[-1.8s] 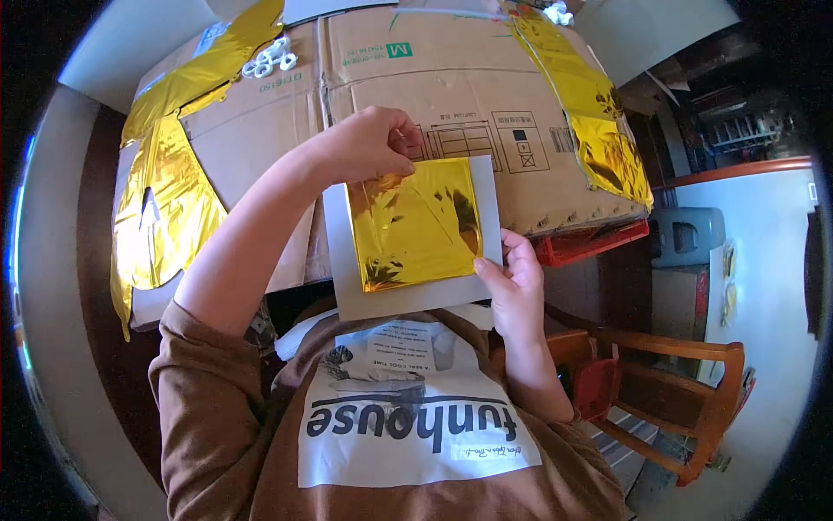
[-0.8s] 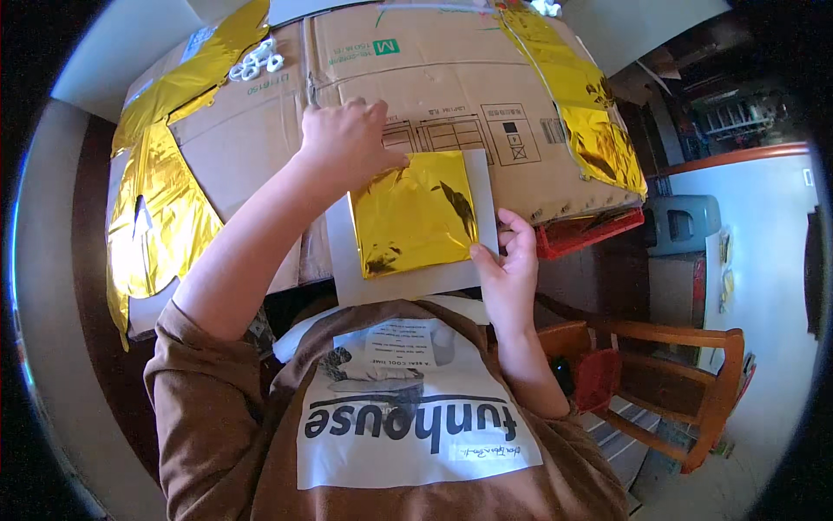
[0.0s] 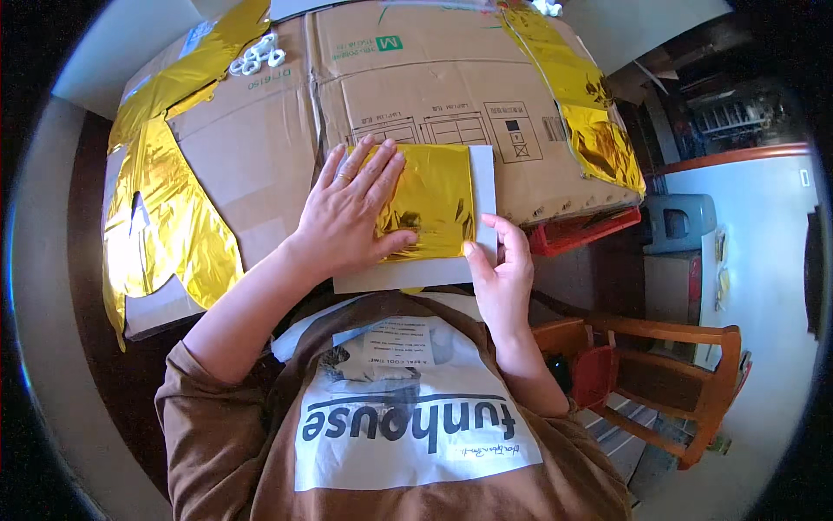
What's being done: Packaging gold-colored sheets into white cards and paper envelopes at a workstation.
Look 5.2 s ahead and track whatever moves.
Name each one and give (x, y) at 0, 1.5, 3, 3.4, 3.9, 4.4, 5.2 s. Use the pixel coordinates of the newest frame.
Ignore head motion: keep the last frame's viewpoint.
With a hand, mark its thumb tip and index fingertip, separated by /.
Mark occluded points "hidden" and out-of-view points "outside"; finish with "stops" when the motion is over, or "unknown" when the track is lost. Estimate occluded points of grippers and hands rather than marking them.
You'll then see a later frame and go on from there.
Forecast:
folded gold foil balloon: (410, 203) (404, 169) stops
white backing card with hang hole: (411, 219) (400, 189) (400, 189) (400, 189) (407, 184) (466, 200) (409, 131)
left hand: (412, 237)/(396, 152) (431, 243)/(396, 154) (419, 221)/(382, 137) (429, 190)/(383, 108) (428, 193)/(389, 123) (426, 197)/(393, 124) (428, 198)/(397, 122)
right hand: (468, 247)/(486, 219) (406, 202)/(441, 140) (418, 183)/(429, 125) (415, 173)/(424, 116) (495, 212)/(503, 225) (547, 226)/(536, 231) (494, 152)/(504, 152)

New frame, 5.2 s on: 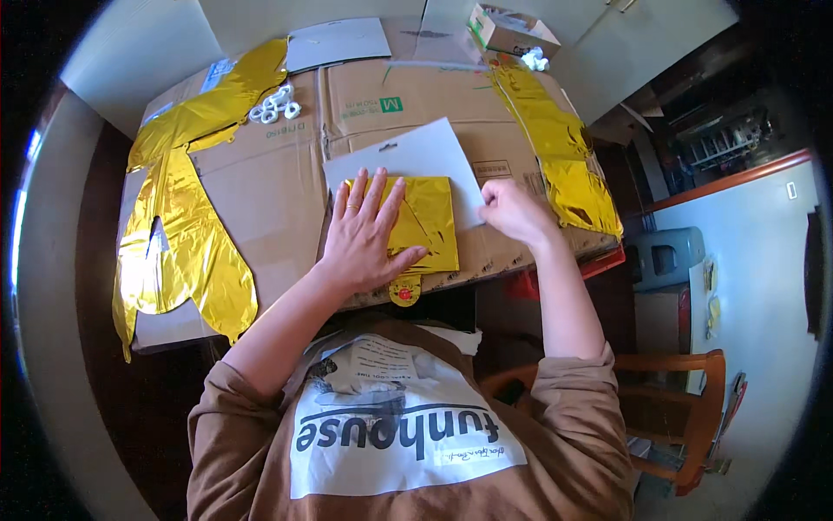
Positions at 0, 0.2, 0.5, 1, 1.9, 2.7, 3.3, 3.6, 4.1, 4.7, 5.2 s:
folded gold foil balloon: (405, 224) (408, 224) (413, 225) (408, 211) (407, 211) (416, 221) (420, 228) (421, 224) (419, 226) stops
white backing card with hang hole: (406, 188) (408, 212) (410, 214) (412, 215) (410, 215) (418, 219) stops
right hand: (480, 206)/(489, 206) (477, 243)/(491, 246) (452, 202)/(462, 175) (425, 205)/(435, 162) (443, 197)/(442, 161) (444, 182)/(434, 160) (440, 176)/(440, 169) (434, 169)/(436, 165) (435, 174)/(435, 167) (435, 175)/(437, 161) (428, 220)/(420, 174)

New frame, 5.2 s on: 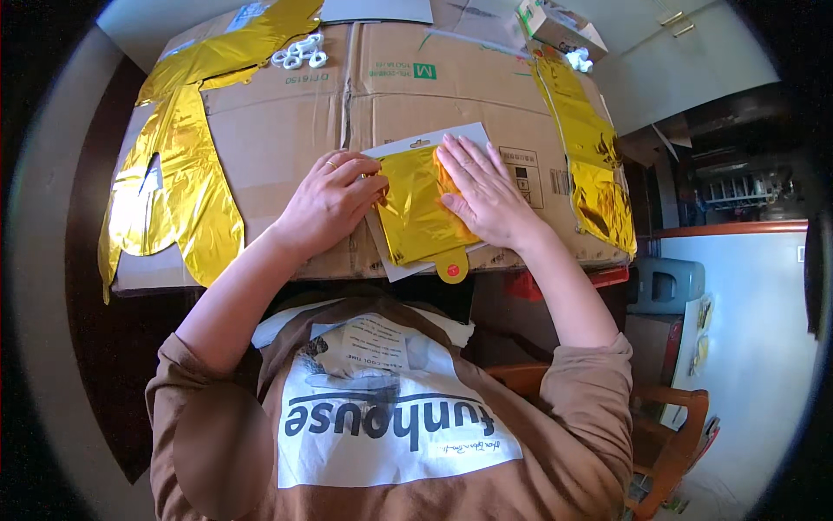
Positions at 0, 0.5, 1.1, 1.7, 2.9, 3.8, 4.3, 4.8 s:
folded gold foil balloon: (426, 203) (424, 203) (424, 203) (424, 203) (427, 200) (432, 174) (433, 190) (436, 166)
right hand: (443, 198)/(443, 148) (441, 198)/(442, 147) (444, 202)/(445, 146) (420, 238)/(440, 175) (481, 239)/(476, 222) (478, 256)/(485, 215) (465, 277)/(454, 255) (467, 170)/(469, 155)

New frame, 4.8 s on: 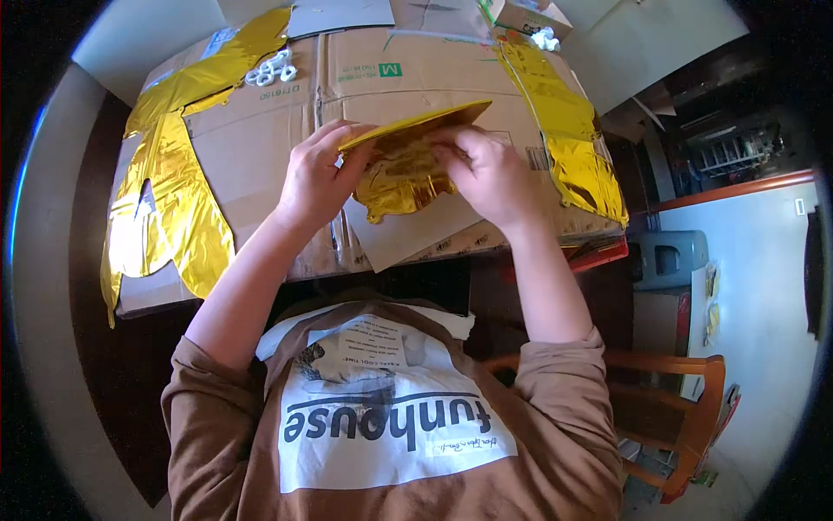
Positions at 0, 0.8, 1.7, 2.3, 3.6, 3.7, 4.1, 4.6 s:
folded gold foil balloon: (407, 156) (402, 140) (412, 176) (408, 182) (404, 195) (404, 196) (404, 199) (400, 183)
left hand: (368, 143)/(372, 130) (362, 136)/(366, 126) (378, 213)/(397, 176) (375, 214)/(372, 143) (340, 174)/(353, 140) (344, 172)/(354, 139) (368, 178)/(363, 130) (406, 223)/(388, 152)
right hand: (437, 155)/(437, 141) (393, 190)/(400, 163) (468, 189)/(456, 171) (423, 168)/(429, 120) (417, 193)/(421, 138) unknown

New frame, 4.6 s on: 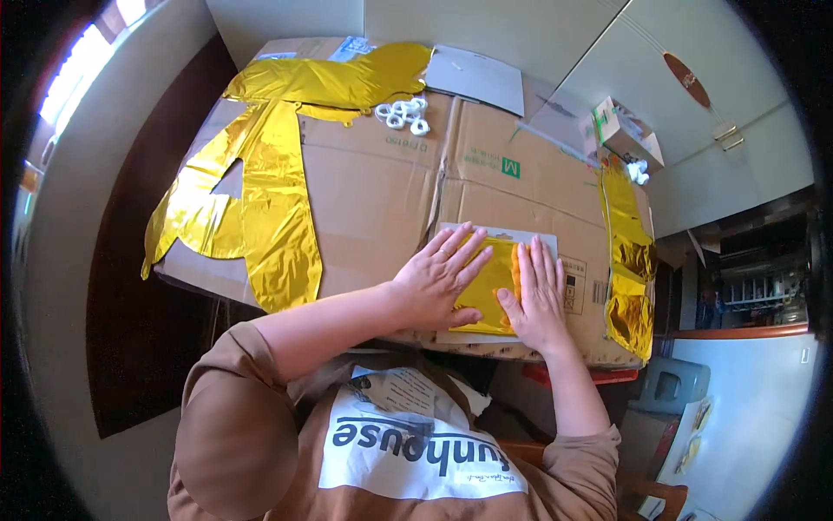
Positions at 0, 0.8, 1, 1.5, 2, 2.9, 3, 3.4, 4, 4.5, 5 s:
folded gold foil balloon: (484, 284) (484, 284) (484, 284) (495, 273) (500, 265) (514, 253) (513, 251) (496, 258) (495, 283) stops
small white ribbon coil: (419, 128) (443, 146) (535, 245) (530, 281) (530, 281) hidden hidden hidden hidden hidden hidden
left hand: (479, 317)/(487, 248) (482, 311)/(492, 241) (477, 303)/(484, 237) (445, 313)/(477, 295) (451, 277)/(479, 268) (474, 250)/(492, 238) (469, 255)/(488, 243) (459, 288)/(484, 265) (460, 308)/(478, 237) (463, 303)/(486, 230) (502, 304)/(526, 240)
right hand: (498, 293)/(525, 246) (451, 155)/(454, 151) (530, 246)/(525, 239) (528, 279)/(532, 278) (530, 280)/(534, 279) (521, 283)/(526, 277) (541, 303)/(544, 302) (515, 245)/(523, 215) (506, 282)/(528, 239) (529, 305)/(547, 272) (520, 330)/(528, 333)

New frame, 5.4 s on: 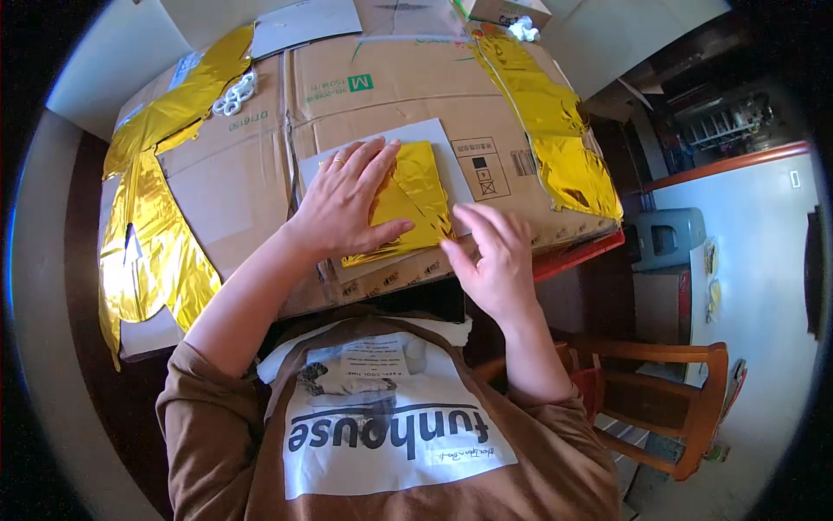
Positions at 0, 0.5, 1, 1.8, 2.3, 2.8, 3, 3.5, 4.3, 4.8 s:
folded gold foil balloon: (396, 202) (396, 201) (400, 197) (382, 204) (383, 205) (380, 208) (378, 207) (382, 208) (384, 208) (373, 210)
left hand: (407, 222)/(391, 144) (398, 220)/(388, 146) (408, 219)/(395, 152) (348, 164)/(332, 137) (332, 170)/(327, 150) (326, 173)/(314, 149) (321, 186)/(312, 152) (323, 189)/(312, 153) (326, 185)/(321, 189) (317, 189)/(313, 192)
right hand: (453, 240)/(463, 212) (447, 232)/(437, 208) (448, 229)/(444, 204) (401, 200)/(415, 143) (394, 201)/(413, 140) (389, 196)/(410, 138) (388, 196)/(408, 137) (388, 195)/(409, 138) (394, 191)/(396, 143) (384, 197)/(386, 145)

